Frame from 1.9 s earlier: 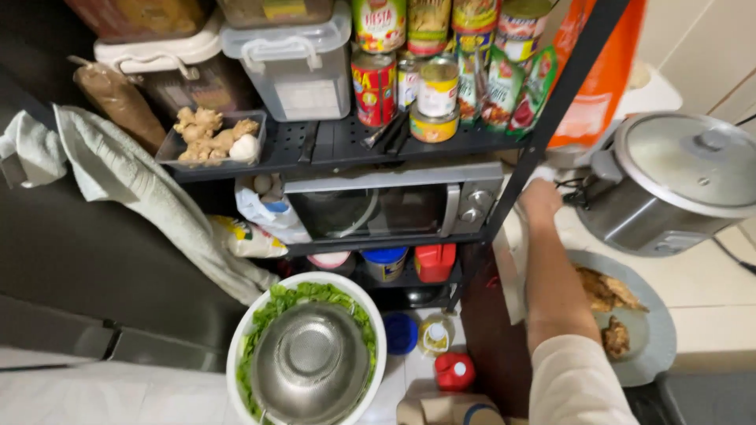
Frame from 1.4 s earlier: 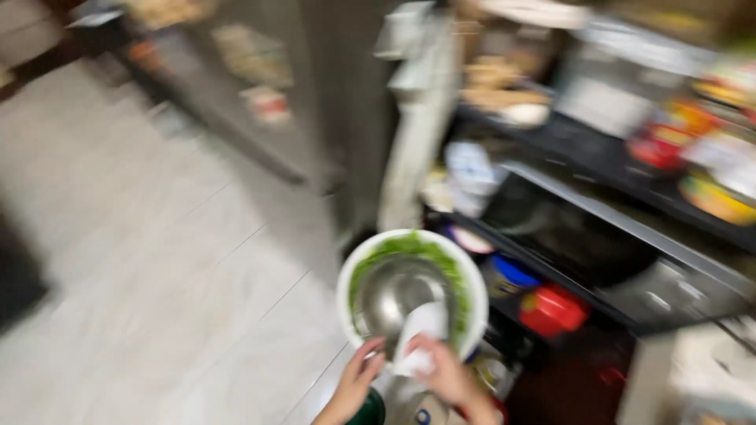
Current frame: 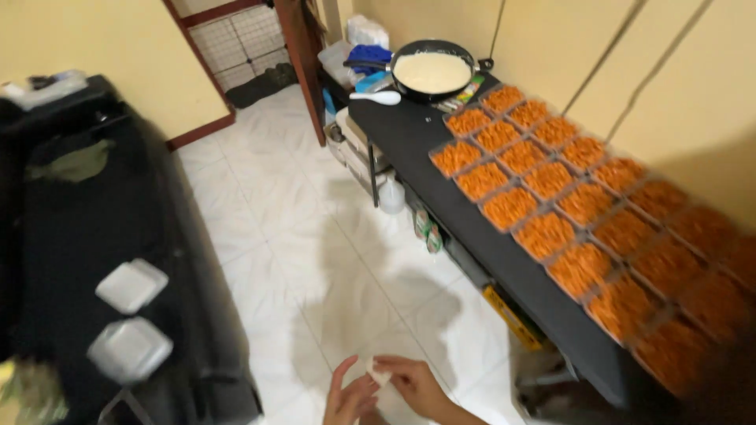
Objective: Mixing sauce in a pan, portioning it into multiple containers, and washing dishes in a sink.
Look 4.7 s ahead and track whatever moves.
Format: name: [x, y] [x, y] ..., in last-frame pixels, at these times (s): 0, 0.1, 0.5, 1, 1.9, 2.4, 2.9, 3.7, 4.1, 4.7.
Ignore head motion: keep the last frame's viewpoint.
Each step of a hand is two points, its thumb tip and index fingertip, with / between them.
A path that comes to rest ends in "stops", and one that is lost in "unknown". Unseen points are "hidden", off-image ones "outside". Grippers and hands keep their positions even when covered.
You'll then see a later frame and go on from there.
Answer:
white paper tissue: [379, 375] [365, 309] [416, 137] [446, 107] [438, 97] [415, 114] [422, 120] [409, 102] stops
white plastic serving spoon: [379, 97] [379, 97] [379, 97] [379, 97] [379, 97] [379, 97] [384, 97] [390, 66] [413, 60] [462, 64]
left hand: [361, 385]/[353, 359] [327, 327]/[323, 312] [301, 136]/[301, 128] [362, 67]/[370, 48] [364, 66]/[377, 61] [370, 46]/[379, 40] [364, 89]/[373, 79] [371, 56]/[375, 61] [391, 52]/[397, 54] [390, 109]/[397, 110]
right hand: [389, 369]/[376, 362] [379, 301]/[372, 288] [420, 137]/[423, 134] [443, 107]/[450, 103] [430, 99]/[433, 96] [415, 114]/[418, 112] [425, 123]/[428, 119] [406, 105]/[409, 103] [398, 54]/[398, 59] [456, 58]/[460, 59]

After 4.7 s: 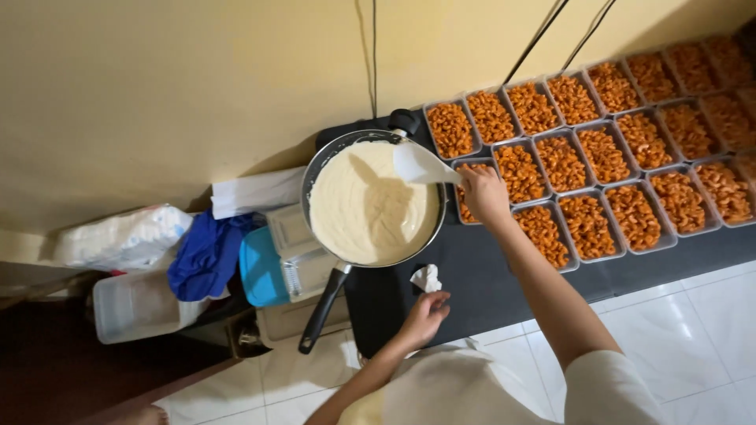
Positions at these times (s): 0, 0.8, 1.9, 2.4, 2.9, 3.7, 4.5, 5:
white plastic serving spoon: [430, 169] [423, 147] [428, 170] [431, 186] [437, 192] [422, 192] [423, 204] [433, 186]
clear tub of macaroni: [469, 195] [478, 233] [355, 274] [356, 278] [357, 267] [386, 225] [410, 200] [409, 207]
left hand: [448, 308]/[449, 295] [461, 261]/[451, 250] [322, 319]/[316, 293] [322, 324]/[316, 297] [323, 310]/[321, 280] [349, 240]/[360, 221] [366, 227]/[372, 214] [368, 233]/[377, 215]
right hand: [462, 182]/[459, 176] [465, 151]/[458, 140] [468, 170]/[464, 168] [466, 190]/[470, 188] [475, 197]/[474, 195] [465, 194]/[465, 185] [465, 199]/[466, 189] [488, 180]/[489, 178]

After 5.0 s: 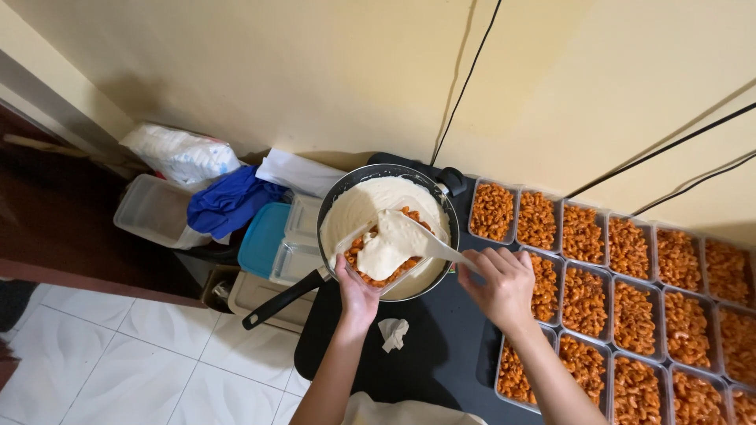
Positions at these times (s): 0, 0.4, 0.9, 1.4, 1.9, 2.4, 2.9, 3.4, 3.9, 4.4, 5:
white plastic serving spoon: [421, 242] [431, 228] [435, 224] [446, 207] [454, 213] [455, 238] [447, 237] [431, 234] [421, 243] [441, 245] [408, 267]
clear tub of macaroni: [386, 248] [389, 248] [385, 247] [388, 250] [459, 309] [483, 280] stops
clear tub of macaroni: [522, 367] [522, 367] [522, 367] [522, 367] [522, 367] [522, 367] [504, 372] [440, 357] [355, 330] [316, 273] [390, 256]
left hand: [335, 248]/[358, 240] [332, 246]/[357, 236] [332, 246]/[350, 238] [334, 256]/[351, 244] [414, 320]/[429, 310] [477, 338]/[463, 329] [470, 380]/[463, 381] [402, 342]/[409, 345] [291, 331]/[331, 313] [251, 284]/[290, 270] [330, 253]/[363, 251]
right hand: [463, 263]/[464, 261] [474, 256]/[474, 255] [475, 250]/[475, 252] [475, 240]/[479, 235] [489, 240]/[487, 239] [483, 258]/[482, 258] [476, 254]/[474, 255] [459, 252]/[457, 245] [444, 262]/[454, 262] [462, 271]/[475, 266] [442, 284]/[453, 271]

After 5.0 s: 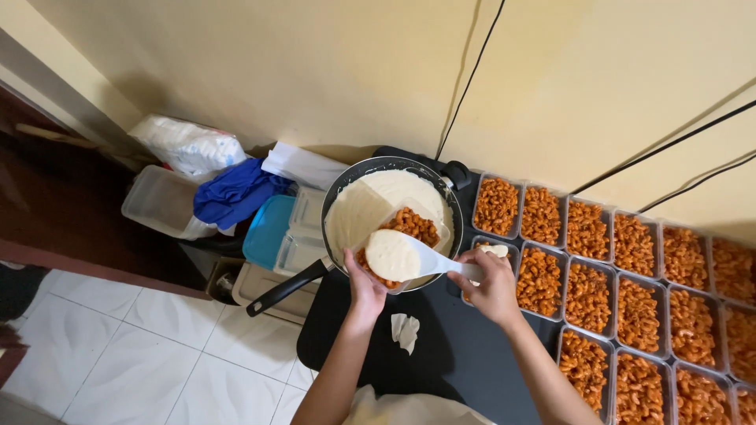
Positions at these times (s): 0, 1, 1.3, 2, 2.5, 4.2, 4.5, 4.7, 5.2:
white plastic serving spoon: [415, 259] [426, 224] [430, 221] [458, 204] [463, 249] [549, 246] stops
clear tub of macaroni: [398, 246] [385, 249] [388, 250] [412, 284] [421, 330] [464, 344] stops
left hand: [338, 242]/[371, 242] [324, 245]/[361, 238] [322, 245]/[360, 238] [353, 274]/[382, 273] [360, 299]/[394, 304] [435, 371]/[437, 350] [423, 363]/[425, 368] [432, 365]/[430, 355] [478, 213]/[471, 210]
right hand: [448, 275]/[459, 263] [475, 241]/[480, 241] [478, 240]/[480, 243] [480, 236]/[488, 228] [490, 273]/[482, 254] unknown

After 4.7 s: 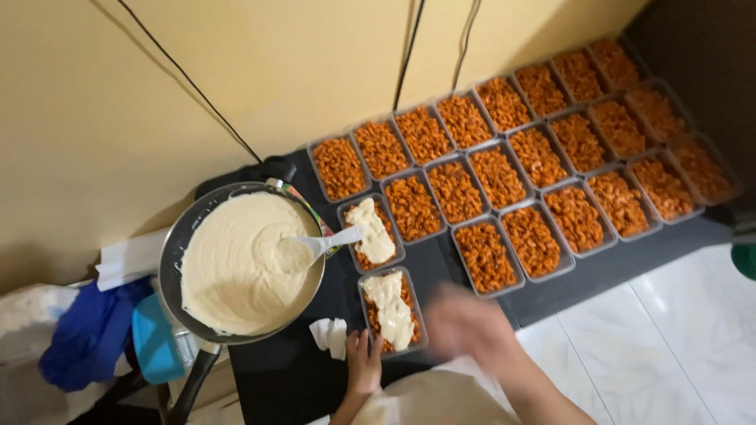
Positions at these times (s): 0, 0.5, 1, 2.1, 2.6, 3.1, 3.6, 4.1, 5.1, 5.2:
white plastic serving spoon: [313, 248] [313, 248] [313, 248] [260, 275] [241, 272] [201, 317] [179, 289] [196, 268] [321, 245] [321, 245]
clear tub of macaroni: [338, 168] [339, 169] [338, 158] [143, 381] [145, 366] [238, 277] [249, 278] [255, 286] [313, 182] [328, 167]
left hand: [380, 343]/[376, 334] [328, 188]/[322, 188] [324, 163]/[325, 165] outside/[122, 397] [97, 416]/[128, 372] [185, 307]/[212, 279] [193, 309]/[221, 281] [193, 313]/[226, 285] [277, 178]/[299, 174] [297, 163]/[313, 162]
right hand: [447, 330]/[425, 317] [394, 281]/[388, 281] [392, 282]/[387, 280] [301, 267]/[289, 261] [308, 258]/[294, 245] [288, 273]/[278, 265] [275, 237]/[255, 244] [286, 232]/[261, 238] [391, 206]/[386, 197] [402, 200]/[398, 192]

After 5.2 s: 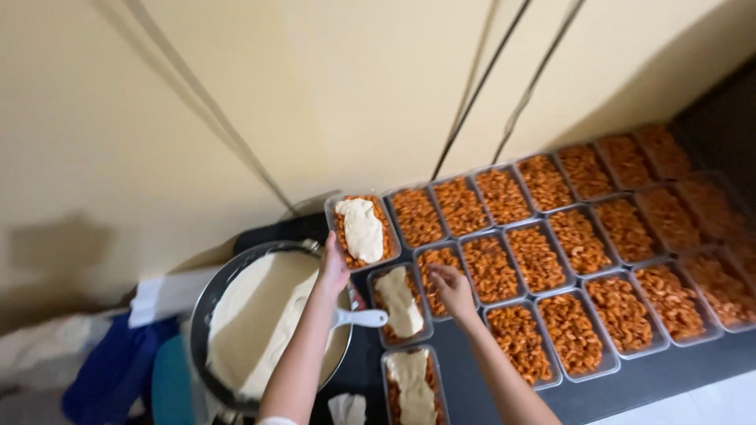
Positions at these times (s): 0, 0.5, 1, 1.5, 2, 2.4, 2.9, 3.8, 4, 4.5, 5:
white plastic serving spoon: [352, 318] [352, 318] [352, 318] [352, 318] [352, 318] [318, 324] [295, 342] [279, 361] [281, 358] [258, 339] [260, 326]
clear tub of macaroni: [417, 216] [417, 216] [419, 216] [398, 230] [308, 359] outside outside [261, 347] [267, 345] [274, 360] [273, 373]
left hand: [334, 228]/[349, 226] [370, 220]/[345, 213] [406, 238]/[402, 242] [374, 264]/[373, 268] [251, 377]/[294, 338] outside outside [187, 377]/[240, 345] [195, 371]/[247, 342] [200, 378]/[255, 346] [196, 387]/[250, 354]
right hand: [434, 274]/[431, 265] [465, 316]/[458, 312] [463, 332]/[455, 329] [458, 305]/[446, 295] [346, 347]/[320, 328] [354, 327]/[340, 313] [330, 336]/[325, 324] [324, 348]/[311, 334] [326, 340]/[316, 332] [316, 321]/[301, 324] [322, 304]/[306, 312]

